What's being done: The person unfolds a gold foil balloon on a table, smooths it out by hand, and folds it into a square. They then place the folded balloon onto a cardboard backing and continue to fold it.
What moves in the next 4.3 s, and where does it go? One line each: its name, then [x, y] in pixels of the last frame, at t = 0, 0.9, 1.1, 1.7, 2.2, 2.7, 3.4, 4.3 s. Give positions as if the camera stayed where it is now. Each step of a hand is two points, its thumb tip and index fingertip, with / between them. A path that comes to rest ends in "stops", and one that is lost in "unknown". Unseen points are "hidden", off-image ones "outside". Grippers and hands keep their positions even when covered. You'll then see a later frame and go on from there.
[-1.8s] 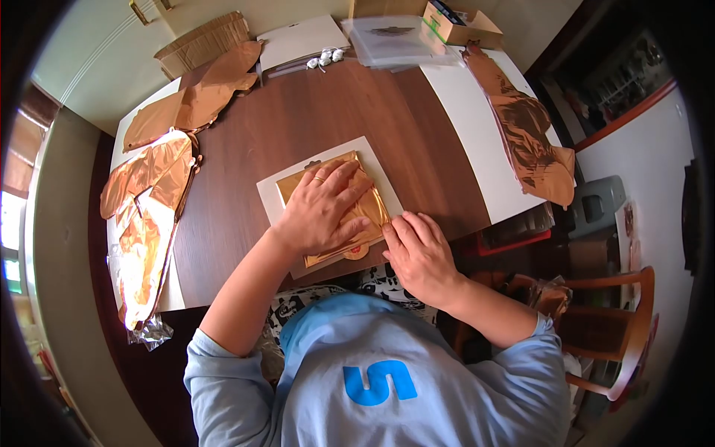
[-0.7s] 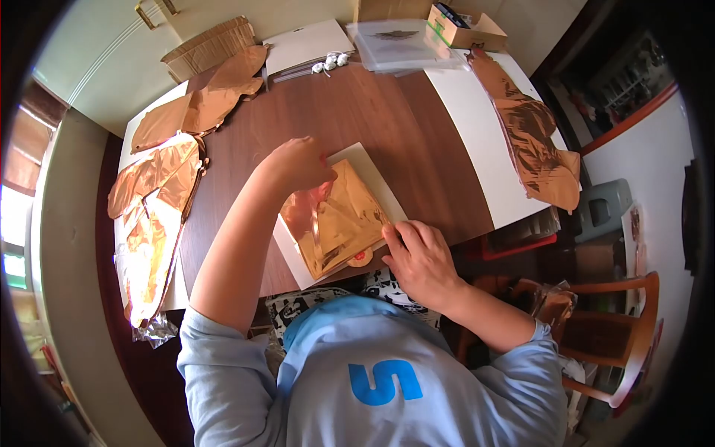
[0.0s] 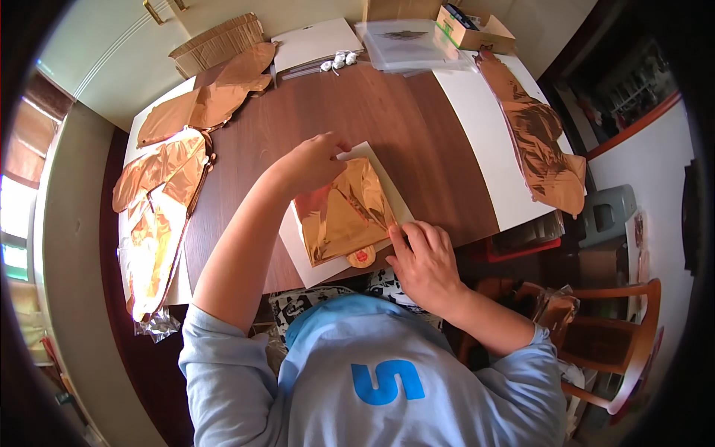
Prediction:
gold foil balloon: [345, 212] [341, 220] [342, 222] [339, 247] [343, 252] [343, 246] [320, 206] [268, 147]
left hand: [340, 164]/[342, 151] [327, 169]/[313, 177] [322, 175]/[306, 182] [309, 226]/[313, 206] [316, 232]/[319, 212] [302, 218]/[299, 199] [291, 215]/[297, 212] [201, 145]/[203, 131]
right hand: [390, 261]/[396, 228] [388, 258]/[391, 228] [392, 260]/[394, 229] [402, 274]/[396, 251] [395, 270]/[387, 258] [394, 260]/[392, 247] [351, 124]/[346, 125] [349, 134]/[335, 117]

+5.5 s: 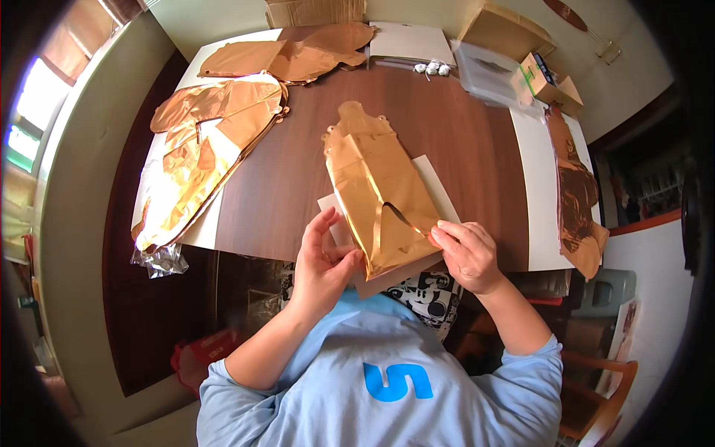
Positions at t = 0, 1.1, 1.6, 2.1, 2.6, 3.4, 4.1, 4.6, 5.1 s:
gold foil balloon: [378, 196] [402, 189] [406, 193] [404, 192] [405, 191] [405, 196] [403, 196] [406, 193] [404, 190]
left hand: [356, 254]/[334, 213] [379, 269]/[390, 236] [380, 269]/[389, 229] [382, 270]/[389, 227] [350, 244]/[350, 222] [365, 246]/[355, 204] [373, 249]/[355, 198] [378, 240]/[354, 189] [375, 243]/[351, 189]
right hand: [439, 240]/[437, 230] [451, 254]/[452, 238] [458, 245]/[459, 250] [461, 244]/[454, 244] [459, 243]/[450, 249] [460, 228]/[444, 229] [445, 233]/[443, 238] [450, 224]/[446, 234] [443, 228]/[445, 215]

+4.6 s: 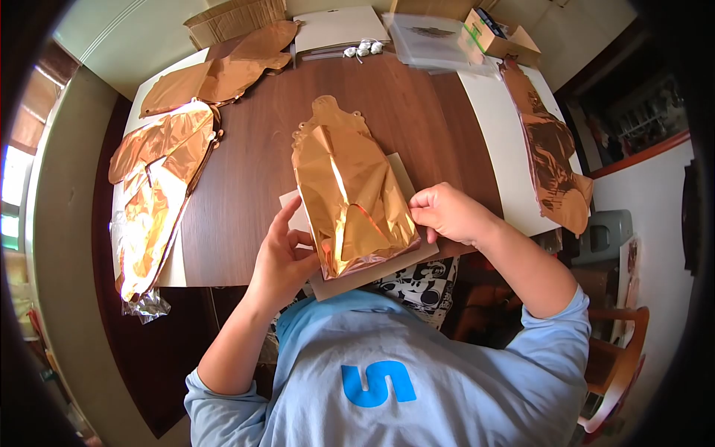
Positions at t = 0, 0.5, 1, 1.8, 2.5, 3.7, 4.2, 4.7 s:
gold foil balloon: [350, 192] [347, 190] [345, 190] [341, 189] [339, 189] [332, 188] stops
left hand: [328, 249]/[296, 201] [327, 252]/[294, 200] [326, 249]/[293, 202] [321, 254]/[291, 202] [322, 254]/[291, 201] [314, 259]/[293, 206] [320, 296]/[327, 275] [321, 288]/[325, 271]
right hand: [405, 214]/[404, 225] [397, 221]/[400, 205] [405, 223]/[417, 221] [405, 233]/[417, 246] [404, 232]/[419, 237] [346, 295]/[335, 242] [346, 296]/[335, 243] [347, 298]/[333, 250]

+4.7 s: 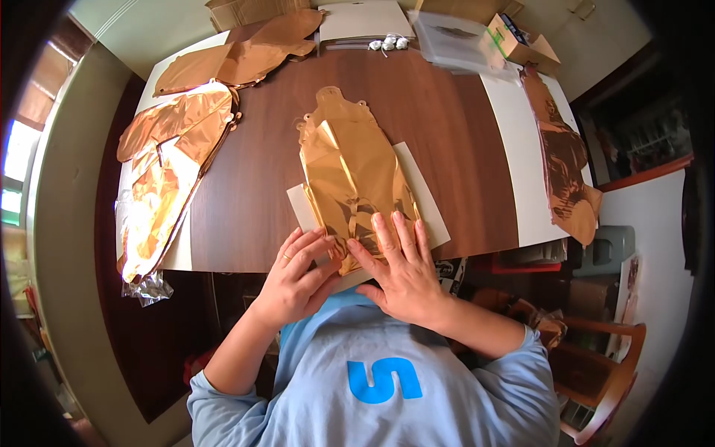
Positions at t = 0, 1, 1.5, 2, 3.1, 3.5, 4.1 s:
gold foil balloon: [353, 179] [352, 177] [347, 180] [349, 179] [342, 167] [357, 182] [345, 179]
left hand: [334, 280]/[339, 263] [319, 257]/[321, 227] [315, 259]/[321, 234] [332, 276]/[336, 243] [387, 234]/[401, 184] [338, 172]/[339, 124] [364, 251]/[367, 198]
right hand: [359, 291]/[349, 241] [355, 293]/[339, 249] [358, 298]/[334, 260] [358, 298]/[334, 259] [340, 265]/[385, 198] [337, 266]/[387, 198] [347, 259]/[388, 198]

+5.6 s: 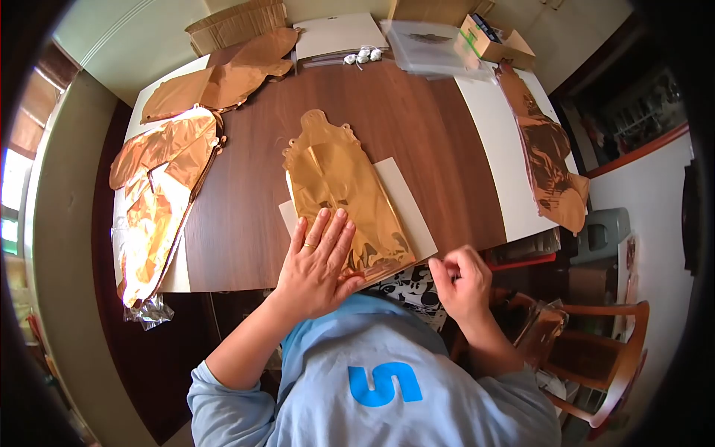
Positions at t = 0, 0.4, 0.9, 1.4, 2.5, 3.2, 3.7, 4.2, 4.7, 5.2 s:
gold foil balloon: [344, 199] [342, 202] [352, 228] [351, 240] [374, 293] [377, 322] [372, 254] [376, 257] [367, 259] [366, 263]
white cardboard backing card: [359, 228] [359, 228] [368, 261] [363, 270] [381, 326] [377, 327] [369, 263] [370, 262] [366, 263] [367, 269]
left hand: [361, 277]/[348, 222] [360, 275]/[348, 222] [360, 306]/[355, 253] [345, 308]/[328, 246] [328, 293]/[320, 254] [312, 286]/[303, 297] [370, 243]/[372, 207] [372, 246]/[374, 209] [359, 225]/[358, 201] [358, 210]/[353, 216]
right hand: [432, 265]/[444, 257] [416, 244]/[390, 260] [437, 283]/[382, 285] [405, 292]/[394, 276] [424, 286]/[421, 249] [422, 274]/[421, 268] [396, 208]/[405, 198] [404, 284]/[422, 277] [411, 283]/[407, 276] [420, 287]/[416, 275]

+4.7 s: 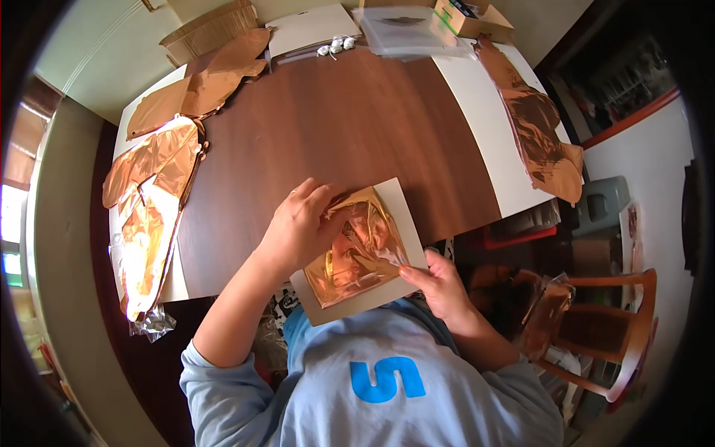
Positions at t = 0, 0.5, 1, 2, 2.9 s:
gold foil balloon: [355, 248] [354, 251] [344, 242] [339, 232] [326, 233]
white cardboard backing card: [355, 253] [356, 258] [347, 248] [340, 243] [329, 245]
left hand: [343, 214]/[340, 190] [340, 199]/[336, 205] [330, 191]/[307, 190] [335, 255]/[323, 198] [294, 248]/[267, 196]
right hand: [404, 269]/[399, 262] [413, 272]/[408, 260] [393, 265]/[391, 259] [352, 248]/[355, 205] [334, 236]/[353, 180]

